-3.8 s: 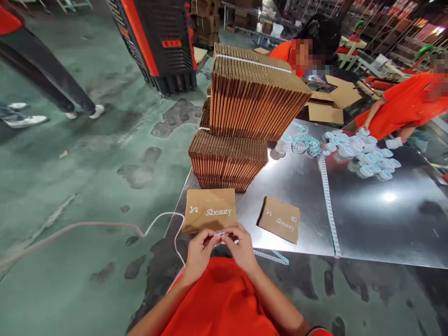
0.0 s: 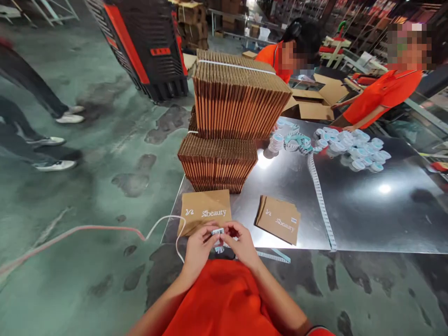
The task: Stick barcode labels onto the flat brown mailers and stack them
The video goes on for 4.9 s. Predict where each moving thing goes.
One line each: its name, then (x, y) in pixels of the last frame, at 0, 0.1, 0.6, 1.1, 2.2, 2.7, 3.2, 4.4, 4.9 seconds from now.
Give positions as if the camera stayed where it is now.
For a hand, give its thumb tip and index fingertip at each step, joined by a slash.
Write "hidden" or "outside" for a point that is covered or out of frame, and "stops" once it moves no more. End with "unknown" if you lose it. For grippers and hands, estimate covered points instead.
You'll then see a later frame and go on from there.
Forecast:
barcode label strip: (219, 242) (218, 242) (214, 240) (205, 232) (206, 234) (198, 231) (219, 234) (215, 238) (206, 233)
flat brown mailer: (206, 211) (206, 211) (206, 211) (206, 211) (206, 211) (206, 211) (279, 220) stops
small white barcode label: (218, 231) (218, 231) (217, 229) (225, 200) (225, 201) (222, 202) (296, 216) (291, 216) (291, 216)
small white barcode label: hidden hidden hidden hidden hidden hidden hidden (220, 218) (223, 202)
left hand: (219, 234)/(219, 230) (219, 233)/(218, 235) (214, 233)/(209, 244) (207, 226)/(208, 228) (208, 226)/(208, 229) (200, 216)/(198, 221) (216, 232)/(222, 227) (213, 228)/(210, 240) (206, 222)/(209, 224)
right hand: (221, 235)/(221, 230) (219, 234)/(220, 235) (220, 225)/(221, 228) (225, 198)/(225, 203) (226, 200)/(229, 199) (223, 212)/(225, 205) (297, 220)/(302, 219) (224, 216)/(223, 219) (226, 201)/(224, 203)

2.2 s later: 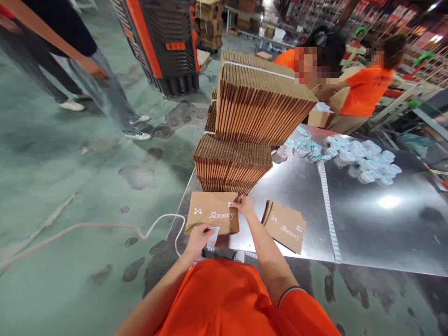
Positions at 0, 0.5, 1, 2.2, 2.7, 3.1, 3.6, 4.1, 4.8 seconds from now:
barcode label strip: (213, 237) (206, 234) (228, 240) (224, 244) (213, 236) (212, 236) (213, 236) (205, 233) (222, 238)
flat brown mailer: (213, 213) (213, 214) (286, 229) (284, 226) (284, 226) (284, 226) (284, 226) (284, 226) hidden
flat brown mailer: hidden hidden (212, 214) (212, 214) (212, 214) (212, 214) (212, 214) (214, 215) (283, 221)
small white barcode label: (232, 204) (229, 205) (303, 226) (298, 226) (298, 226) (298, 226) (298, 226) (298, 226) hidden
small white barcode label: hidden hidden hidden (230, 223) (231, 205) (231, 205) (231, 206) (234, 208) (304, 223)
left hand: (215, 229)/(215, 232) (208, 219)/(206, 224) (225, 238)/(232, 233) (222, 233)/(218, 245) (214, 225)/(216, 227) (213, 225)/(216, 226) (213, 225)/(216, 227) (206, 218)/(206, 225) (221, 229)/(223, 226)
right hand: (234, 203)/(237, 203) (231, 216)/(233, 209) (306, 231)/(310, 230) (234, 222)/(232, 225) (233, 204)/(231, 207) (234, 204)/(231, 206) (228, 205)/(233, 207) (238, 210)/(237, 212) (302, 226)/(310, 225)

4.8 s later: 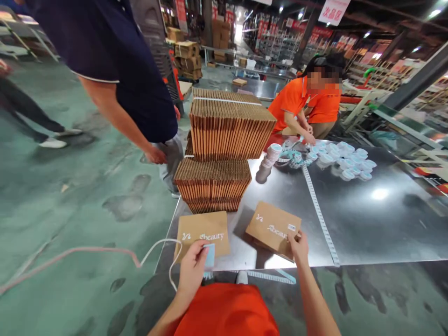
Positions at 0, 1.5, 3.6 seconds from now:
right hand: (291, 231)/(299, 229) (221, 221)/(221, 224) unknown

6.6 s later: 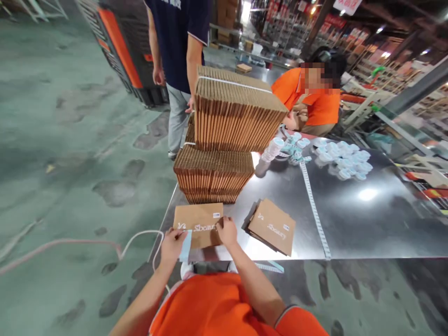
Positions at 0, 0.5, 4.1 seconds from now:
barcode label strip: (186, 246) (211, 249) (204, 248)
flat brown mailer: (199, 226) (265, 224) hidden
flat brown mailer: hidden (201, 226) (266, 227)
small white barcode label: (216, 216) (283, 225) (298, 233)
left hand: (187, 232)/(185, 239) (210, 242)/(211, 240) (205, 240)/(204, 237)
right hand: (220, 224)/(221, 222) (277, 230)/(283, 230) (280, 232)/(284, 230)

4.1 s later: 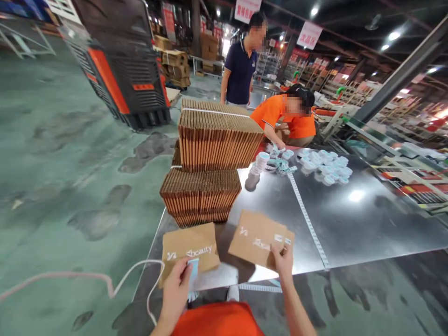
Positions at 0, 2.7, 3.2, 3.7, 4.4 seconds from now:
barcode label strip: (193, 273) (181, 271) (186, 272) (203, 275) (199, 275)
flat brown mailer: (258, 240) (266, 236) (266, 236) hidden hidden
flat brown mailer: (190, 251) (189, 247) (208, 251) (234, 244) (268, 236)
left hand: (193, 263)/(193, 260) (183, 257)/(179, 265) (186, 258)/(185, 263) (203, 265)/(207, 262) (199, 261)/(193, 276)
right hand: (271, 243)/(275, 241) (213, 231)/(214, 234) (223, 245)/(230, 237) unknown

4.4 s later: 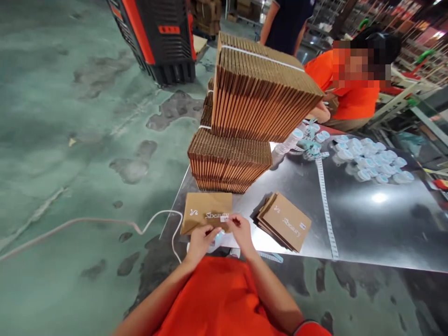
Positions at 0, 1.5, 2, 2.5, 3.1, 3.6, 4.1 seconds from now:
barcode label strip: (218, 239) (206, 234) (195, 233) (217, 241) (238, 254) (227, 264) (219, 243)
flat brown mailer: (207, 212) (207, 212) (209, 212) (285, 224) stops
small white barcode label: (224, 218) (225, 204) (226, 205) (306, 231) stops
left hand: (219, 227)/(212, 238) (208, 224)/(207, 228) (198, 218)/(194, 225) (218, 230)/(219, 228) (234, 253)/(232, 256) (192, 267)/(187, 267) (214, 237)/(217, 236)
right hand: (228, 218)/(228, 221) (223, 204)/(229, 205) (227, 212)/(228, 211) (297, 231)/(304, 234) (258, 252)/(251, 261) (276, 271)/(273, 268) unknown

